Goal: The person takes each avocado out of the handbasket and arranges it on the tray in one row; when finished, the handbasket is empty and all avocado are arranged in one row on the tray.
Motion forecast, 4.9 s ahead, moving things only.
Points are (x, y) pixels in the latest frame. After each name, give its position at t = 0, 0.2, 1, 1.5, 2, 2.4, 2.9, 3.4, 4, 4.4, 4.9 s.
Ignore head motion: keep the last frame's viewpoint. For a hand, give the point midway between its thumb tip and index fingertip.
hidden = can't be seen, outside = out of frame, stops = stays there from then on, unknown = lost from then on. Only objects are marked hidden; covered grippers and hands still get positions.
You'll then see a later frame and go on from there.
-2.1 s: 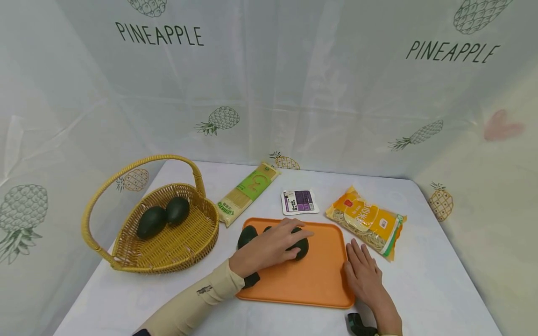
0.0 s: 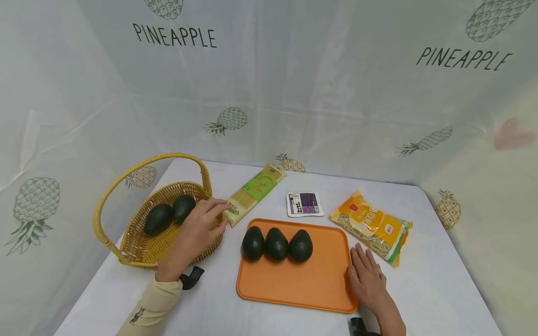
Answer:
dark green avocado: (158, 218) (158, 218) (158, 218) (158, 218) (158, 218) (164, 213) (168, 216) (169, 219) (171, 216) (172, 212) (179, 206)
left hand: (227, 216) (217, 212) (189, 205) (178, 199) (172, 197) (170, 208) (169, 219) (167, 223) (169, 218) (172, 212) (178, 207)

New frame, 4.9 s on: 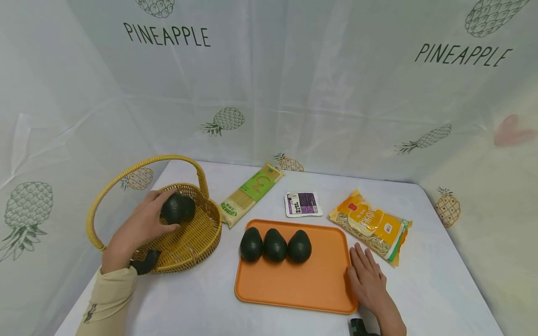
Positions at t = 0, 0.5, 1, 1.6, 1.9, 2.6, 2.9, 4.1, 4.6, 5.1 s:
dark green avocado: (173, 209) (182, 207) (192, 206) (208, 204) (216, 205) (241, 211) (249, 214) (283, 227) (295, 232) (306, 236)
left hand: (174, 210) (184, 209) (194, 208) (208, 207) (217, 208) (243, 214) (252, 217) (289, 230) (302, 237) (314, 241)

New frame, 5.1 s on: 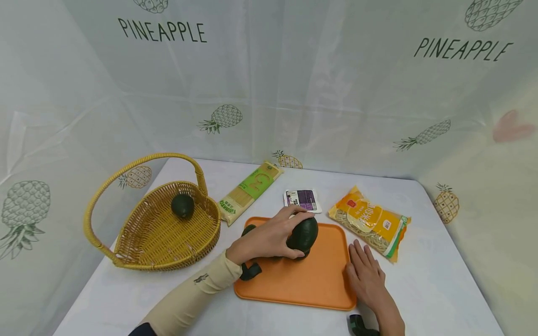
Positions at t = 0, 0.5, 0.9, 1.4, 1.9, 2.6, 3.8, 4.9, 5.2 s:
dark green avocado: (304, 233) (311, 236) (319, 240) (326, 243) stops
left hand: (312, 238) (320, 243) (329, 246) (336, 249) (337, 250) (329, 250) (333, 250) (318, 237) (303, 227)

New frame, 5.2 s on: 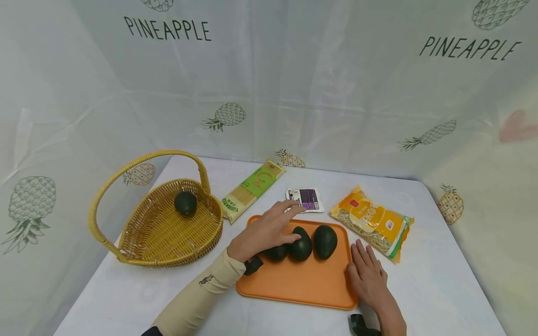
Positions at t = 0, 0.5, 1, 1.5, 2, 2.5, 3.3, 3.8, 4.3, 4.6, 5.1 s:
dark green avocado: (186, 203) (186, 203) (186, 203) (186, 203) (186, 203) (186, 203) (188, 205) (188, 206) (190, 205) (190, 202) (197, 200)
left hand: (305, 226) (286, 215) (263, 208) (236, 201) (209, 194) (202, 195) (192, 209) (191, 210) (194, 209) (196, 206) (204, 205)

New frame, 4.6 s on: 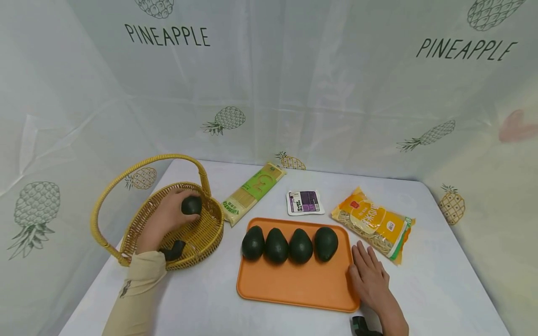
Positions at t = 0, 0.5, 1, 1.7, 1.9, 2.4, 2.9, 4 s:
dark green avocado: (191, 205) (198, 203) (216, 207) (258, 208) (265, 209) (277, 212) (289, 216) (312, 225)
left hand: (197, 208) (204, 208) (222, 214) (267, 220) (275, 221) (286, 223) (298, 229) (324, 239)

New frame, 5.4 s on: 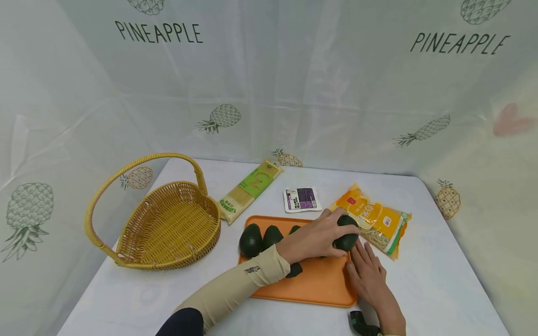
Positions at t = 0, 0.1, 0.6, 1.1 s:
dark green avocado: (346, 232) (349, 235) (350, 241) (347, 243)
left hand: (359, 246) (362, 248) (364, 256) (359, 257)

